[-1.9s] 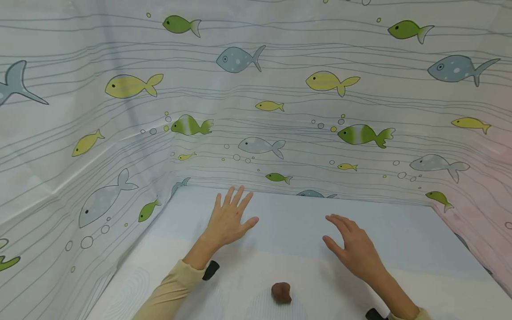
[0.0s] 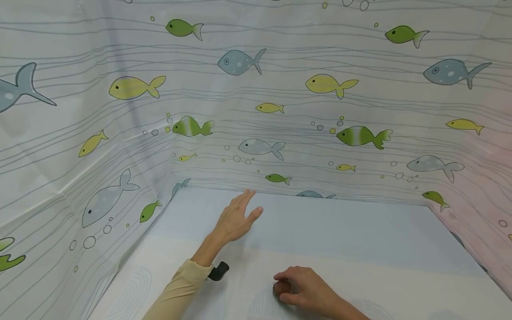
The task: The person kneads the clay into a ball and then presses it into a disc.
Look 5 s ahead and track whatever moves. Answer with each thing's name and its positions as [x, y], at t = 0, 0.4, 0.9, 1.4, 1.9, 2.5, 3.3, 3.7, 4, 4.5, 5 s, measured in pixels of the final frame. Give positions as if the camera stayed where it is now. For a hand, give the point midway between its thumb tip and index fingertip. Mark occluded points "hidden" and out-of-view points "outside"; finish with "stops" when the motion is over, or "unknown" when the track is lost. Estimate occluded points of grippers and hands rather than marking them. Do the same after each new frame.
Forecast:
brown clay lump: [282, 290] [288, 270] [306, 235] [309, 224] [300, 219] [287, 224] [289, 220] [292, 219] [295, 222] [298, 223] [302, 222]
left hand: [253, 200] [256, 200] [261, 200] [272, 202] [282, 199] [280, 192] [280, 190] [283, 195] [287, 201] [292, 208] [293, 207]
right hand: [272, 289] [279, 270] [301, 233] [305, 222] [296, 217] [282, 222] [292, 201] [296, 203] [300, 202] [310, 199] [316, 195]

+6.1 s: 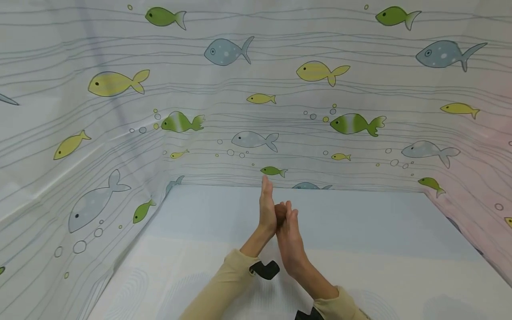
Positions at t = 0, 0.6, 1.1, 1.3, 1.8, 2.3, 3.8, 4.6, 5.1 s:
brown clay lump: [280, 213] [291, 215] [295, 216] [298, 214] [296, 215] [284, 213] [298, 215] [289, 217] [284, 216]
left hand: [263, 179] [280, 193] [284, 200] [286, 202] [283, 202] [277, 189] [289, 201] [280, 197] [271, 187]
right hand: [288, 206] [298, 191] [305, 187] [310, 182] [305, 188] [292, 198] [310, 182] [297, 196] [291, 203]

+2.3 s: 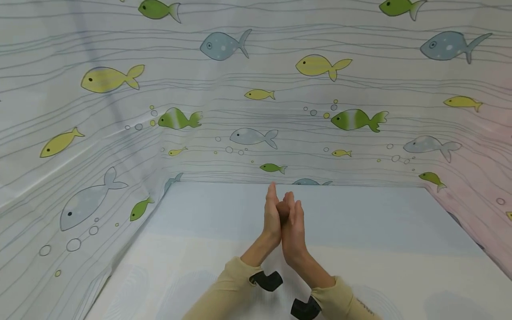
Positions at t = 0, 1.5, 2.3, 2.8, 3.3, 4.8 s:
brown clay lump: [283, 212] [298, 214] [288, 216] [283, 214] [294, 219] [278, 216]
left hand: [276, 187] [288, 199] [279, 195] [270, 185] [285, 199] [262, 182]
right hand: [291, 196] [310, 180] [296, 194] [290, 201] [299, 194] [286, 203]

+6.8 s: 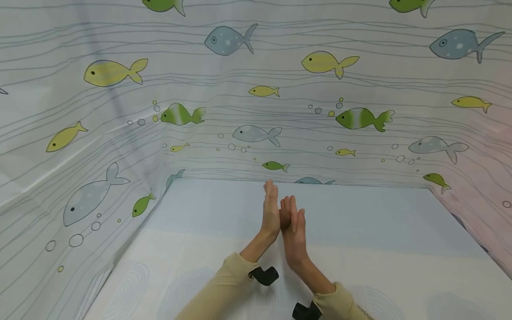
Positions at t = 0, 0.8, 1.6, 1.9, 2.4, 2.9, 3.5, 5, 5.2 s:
brown clay lump: [285, 219] [291, 221] [299, 219] [295, 220] [286, 216] [288, 217] [295, 218] [284, 216] [284, 217]
left hand: [267, 183] [282, 194] [289, 203] [283, 195] [272, 184] [275, 186] [286, 197] unknown
right hand: [293, 203] [296, 199] [313, 185] [303, 192] [294, 200] [296, 199] [305, 190] [292, 200] [291, 199]

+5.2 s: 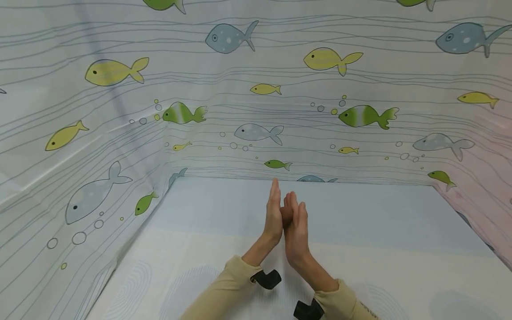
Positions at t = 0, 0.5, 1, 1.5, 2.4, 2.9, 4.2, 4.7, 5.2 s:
brown clay lump: [286, 216] [296, 218] [301, 217] [293, 219] [291, 216] [297, 216] [285, 214] [291, 214] [296, 217]
right hand: [294, 198] [304, 191] [312, 185] [298, 194] [297, 194] [308, 187] [292, 197] [298, 191] [306, 186]

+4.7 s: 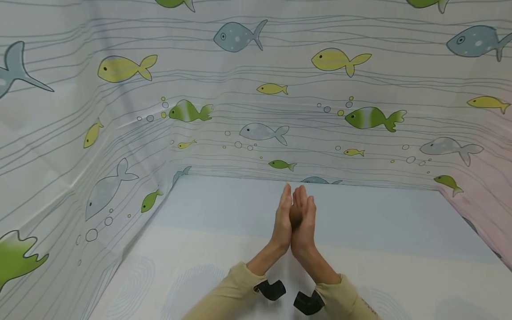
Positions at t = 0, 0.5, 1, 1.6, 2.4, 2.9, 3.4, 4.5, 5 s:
brown clay lump: [296, 215] [301, 218] [294, 219] [286, 218] [295, 220] [303, 219] [285, 217] [292, 217] [302, 218]
left hand: [283, 192] [289, 198] [282, 195] [271, 185] [286, 199] [292, 202] [273, 191] [281, 195] [292, 203]
right hand: [303, 192] [312, 187] [300, 196] [293, 202] [301, 195] [313, 187] [291, 197] [296, 194] [312, 186]

